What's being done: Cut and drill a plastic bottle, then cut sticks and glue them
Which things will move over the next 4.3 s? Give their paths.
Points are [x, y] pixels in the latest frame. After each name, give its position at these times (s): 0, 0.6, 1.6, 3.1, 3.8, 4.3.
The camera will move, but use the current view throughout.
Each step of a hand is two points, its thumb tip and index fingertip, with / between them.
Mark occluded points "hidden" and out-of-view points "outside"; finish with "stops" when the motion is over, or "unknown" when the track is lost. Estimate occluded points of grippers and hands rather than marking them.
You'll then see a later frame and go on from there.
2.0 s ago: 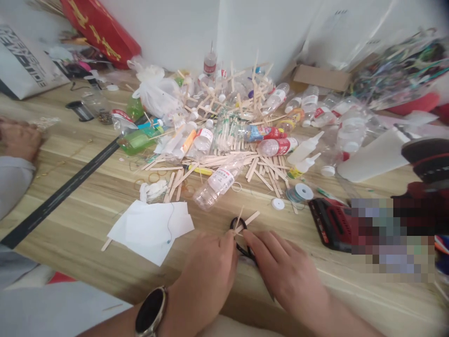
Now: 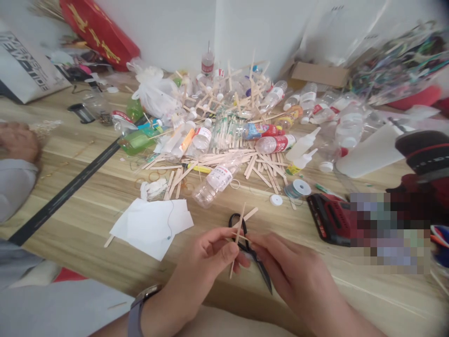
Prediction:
long thin bamboo skewer: [241, 237] [232, 228] [223, 295] [166, 277] [167, 280] [153, 294]
flat wooden popsicle stick: [237, 239] [244, 259] [234, 201] [222, 264] [219, 265] [221, 259]
left hand: [243, 240]/[246, 237] [247, 267]/[244, 276] [223, 212]/[234, 215] [217, 260]/[218, 283] [215, 264]/[208, 292] [214, 256]/[211, 285]
right hand: [261, 246]/[245, 243] [260, 265]/[252, 278] [234, 166]/[233, 175] [221, 270]/[205, 247] [220, 275]/[207, 248] [227, 262]/[211, 252]

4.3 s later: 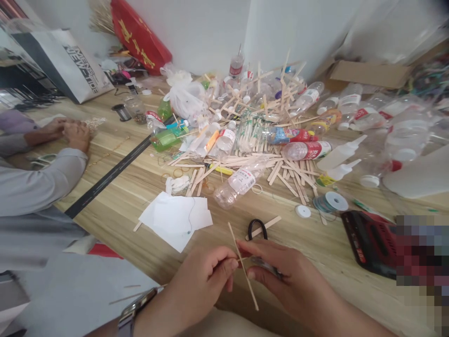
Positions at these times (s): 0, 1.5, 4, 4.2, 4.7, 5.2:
long thin bamboo skewer: [175, 282] hidden [186, 265] [184, 265] [184, 273] [186, 277]
flat wooden popsicle stick: [242, 263] [244, 264] [267, 283] [262, 272] [260, 279] [261, 288]
right hand: [248, 267]/[233, 254] [263, 270]/[250, 282] [279, 286]/[290, 309] [268, 268]/[269, 280] [277, 283]/[264, 289] [284, 292]/[267, 305]

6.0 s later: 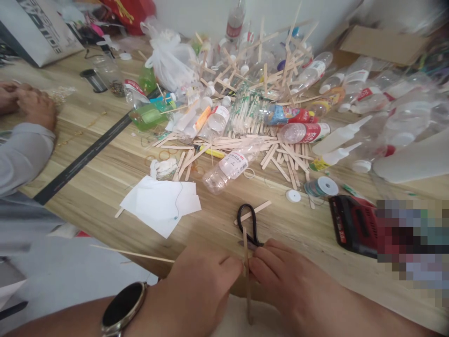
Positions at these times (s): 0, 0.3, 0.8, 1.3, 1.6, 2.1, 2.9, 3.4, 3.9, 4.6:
long thin bamboo skewer: [170, 261] [169, 261] [170, 270] [176, 265] [187, 260] [230, 252] [156, 261] [171, 214] [168, 223] [168, 223]
flat wooden popsicle stick: [247, 270] [247, 268] [244, 265] [239, 258] [236, 258] [239, 242] [225, 223] [235, 212] [232, 207] [232, 207]
flat wooden popsicle stick: [254, 212] [254, 212] [254, 212] [254, 212] [254, 212] [254, 212] [254, 212] [254, 212] [264, 223] [279, 241]
black-handled scissors: [256, 242] [256, 242] [256, 242] [256, 242] [256, 242] [256, 242] [260, 248] [288, 248] [266, 209] [300, 241]
left hand: [215, 280]/[230, 290] [220, 272]/[236, 281] [228, 261]/[230, 281] [225, 255]/[229, 271] [225, 250]/[225, 270] [231, 249]/[228, 272] [208, 232]/[218, 239] [215, 213]/[219, 222] [244, 232]/[247, 232] [264, 247]/[261, 249]
right hand: [265, 271]/[252, 284] [257, 260]/[251, 280] [254, 261]/[246, 269] [254, 252]/[244, 252] [253, 248]/[239, 236] [251, 252]/[233, 250] [259, 248]/[261, 245] [283, 245]/[275, 240] [263, 213]/[256, 210] [299, 245]/[292, 238]

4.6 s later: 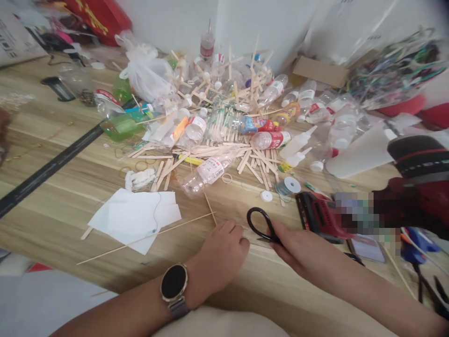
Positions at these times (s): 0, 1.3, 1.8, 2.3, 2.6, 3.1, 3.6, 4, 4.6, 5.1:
flat wooden popsicle stick: [256, 240] [250, 250] [251, 251] [250, 250] [246, 248] [249, 248] [242, 245] stops
black-handled scissors: [274, 238] [260, 239] [264, 242] [260, 240] [258, 241] [255, 240] [273, 262] [254, 255] [259, 247] [258, 260]
left hand: [243, 248]/[241, 250] [228, 252]/[231, 251] [228, 254]/[232, 253] [230, 253]/[233, 253] [226, 253]/[231, 248] [232, 264]/[232, 261] [222, 265]/[224, 262] [191, 257]/[203, 252] [174, 243]/[195, 238] [178, 241]/[198, 234]
right hand: [272, 241]/[267, 236] [259, 245]/[258, 246] [265, 246]/[259, 246] [259, 244]/[250, 238] [263, 248]/[257, 243] [269, 246]/[259, 244] [263, 258]/[269, 280] [275, 272]/[256, 256] [272, 269]/[260, 264] [280, 271]/[259, 257]

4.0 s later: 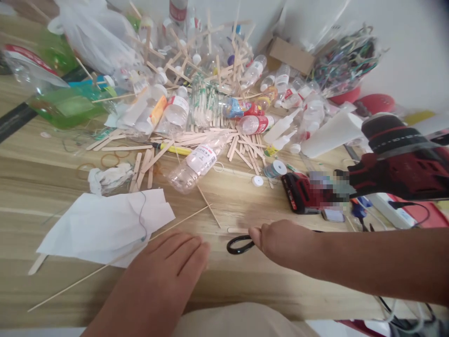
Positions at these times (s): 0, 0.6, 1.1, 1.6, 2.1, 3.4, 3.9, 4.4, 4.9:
flat wooden popsicle stick: [244, 230] [244, 230] [244, 230] [246, 234] [241, 221] [236, 201] [246, 203] [266, 211] [232, 195]
black-handled scissors: [254, 240] [257, 231] [257, 243] [266, 258] [261, 245] [273, 222] [282, 221] [295, 231] [293, 228]
left hand: [199, 263]/[210, 252] [177, 252]/[199, 239] [181, 248]/[203, 234] [236, 235]/[235, 255] [239, 249]/[252, 234] [222, 250]/[242, 218] [239, 244]/[253, 212] [293, 230]/[273, 261] [245, 211]/[248, 226]
right hand: [275, 251]/[255, 240] [270, 248]/[259, 246] [276, 248]/[256, 240] [282, 253]/[258, 246] [273, 242]/[260, 244] [260, 224]/[260, 234] [264, 221]/[272, 236] [275, 232]/[278, 244] [275, 229]/[273, 235]

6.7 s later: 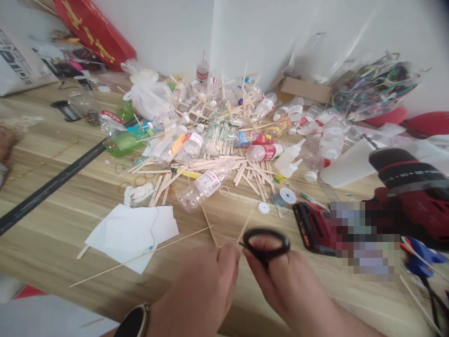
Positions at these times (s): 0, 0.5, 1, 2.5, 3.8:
flat wooden popsicle stick: [241, 234] [238, 233] [235, 231] [236, 232] [232, 230]
black-handled scissors: [262, 250] [256, 262] [251, 250] [250, 255] [246, 254]
right hand: [249, 247]/[250, 260] [251, 248]/[248, 258] [245, 241]/[247, 254] [254, 242]/[250, 255] [256, 243]/[244, 249]

